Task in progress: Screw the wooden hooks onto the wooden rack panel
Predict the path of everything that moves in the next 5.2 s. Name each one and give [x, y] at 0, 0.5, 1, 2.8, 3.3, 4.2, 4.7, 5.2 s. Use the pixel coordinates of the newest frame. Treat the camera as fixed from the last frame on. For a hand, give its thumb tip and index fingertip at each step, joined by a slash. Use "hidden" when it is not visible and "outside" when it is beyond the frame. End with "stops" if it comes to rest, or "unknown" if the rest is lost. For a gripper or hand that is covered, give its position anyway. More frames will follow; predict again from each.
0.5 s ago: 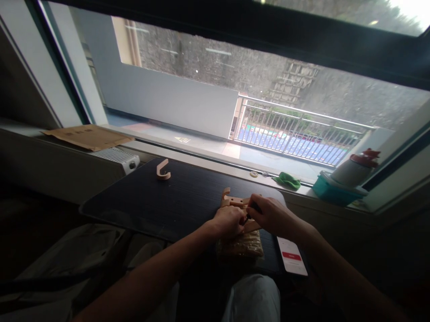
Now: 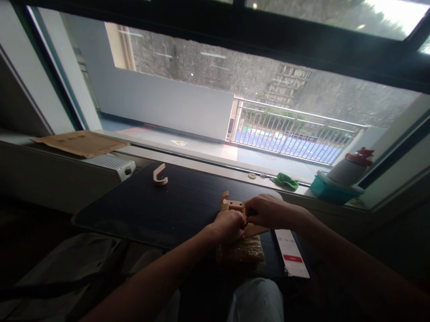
right hand: [250, 221]/[250, 221] [249, 219]/[248, 219] [248, 219]/[245, 217] [257, 225]/[250, 221] [260, 220]/[254, 222] [253, 220]/[254, 221] [254, 224]/[255, 222] [251, 219]/[253, 219]

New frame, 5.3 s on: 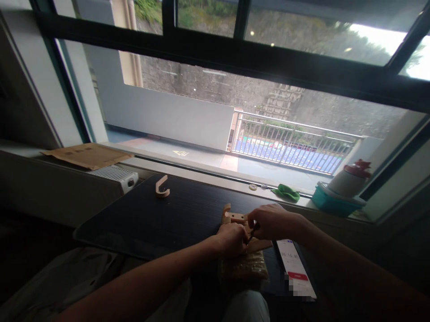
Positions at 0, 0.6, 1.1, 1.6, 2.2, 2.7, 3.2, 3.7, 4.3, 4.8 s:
small black-handled screwdriver: [254, 228] [254, 229] [252, 226] [253, 229] [252, 255] [250, 257] [251, 262] [267, 234] [260, 232] [254, 230]
right hand: [256, 234]/[253, 232] [257, 234]/[252, 233] [254, 228]/[255, 230] [256, 230]/[257, 233] [259, 263]/[254, 254] [256, 270]/[251, 257] [256, 273]/[251, 258] [262, 231]/[263, 235] [255, 230]/[255, 233] [250, 233]/[251, 234]

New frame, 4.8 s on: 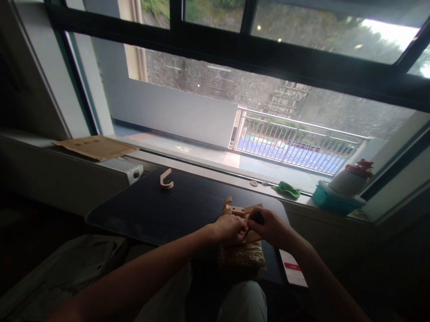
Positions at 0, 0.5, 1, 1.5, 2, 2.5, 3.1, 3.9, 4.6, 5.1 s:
left hand: [243, 238]/[245, 236] [242, 258]/[244, 248] [245, 272]/[247, 245] [243, 275]/[247, 242] [241, 268]/[247, 241] [240, 266]/[247, 241] [240, 256]/[248, 242] [236, 275]/[251, 242] [236, 277]/[249, 243] [239, 258]/[248, 240]
right hand: [250, 223]/[250, 224] [254, 226]/[256, 225] [250, 224]/[250, 223] [248, 219]/[248, 215] stops

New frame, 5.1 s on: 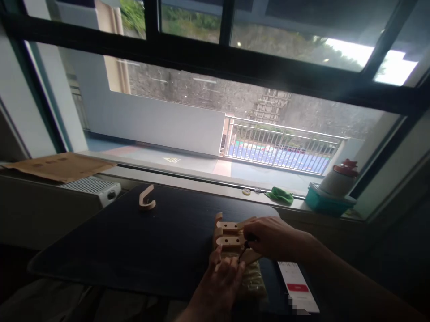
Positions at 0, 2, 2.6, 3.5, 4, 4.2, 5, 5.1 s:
left hand: [235, 292]/[244, 265] [235, 287]/[244, 266] [235, 289]/[244, 266] [235, 285]/[244, 265] [235, 285]/[243, 268] [232, 296]/[243, 285] [230, 291]/[239, 272] [233, 292]/[239, 272]

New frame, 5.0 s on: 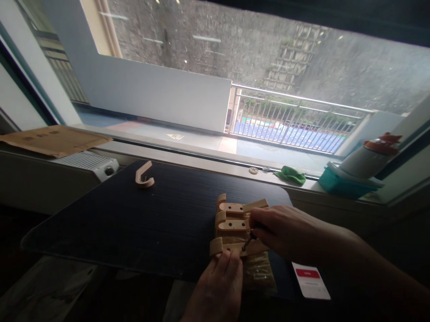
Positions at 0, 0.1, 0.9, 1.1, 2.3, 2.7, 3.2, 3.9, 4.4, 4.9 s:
small black-handled screwdriver: [252, 235] [252, 235] [253, 236] [253, 236] hidden [253, 236] [252, 227] [240, 194] [240, 192] [241, 202]
left hand: [232, 281]/[243, 260] [235, 282]/[243, 261] [222, 259]/[224, 235] [222, 258]/[226, 238] [222, 260]/[233, 235] [222, 258]/[233, 233] [251, 303]/[255, 302] [230, 184]/[236, 187] [222, 215]/[229, 195] [225, 224]/[227, 215]

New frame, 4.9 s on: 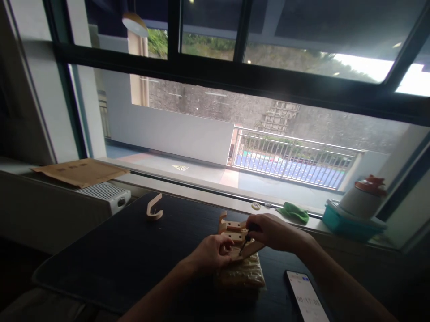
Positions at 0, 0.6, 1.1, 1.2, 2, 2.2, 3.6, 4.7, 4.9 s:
left hand: [232, 261]/[234, 251] [237, 256]/[232, 261] stops
right hand: [251, 233]/[249, 233] [250, 233]/[247, 231] [247, 232]/[249, 232] [249, 233]/[247, 231] [249, 231]/[246, 232] [245, 229]/[248, 231] [247, 232]/[247, 233] [240, 226]/[243, 229] [242, 225]/[245, 227]

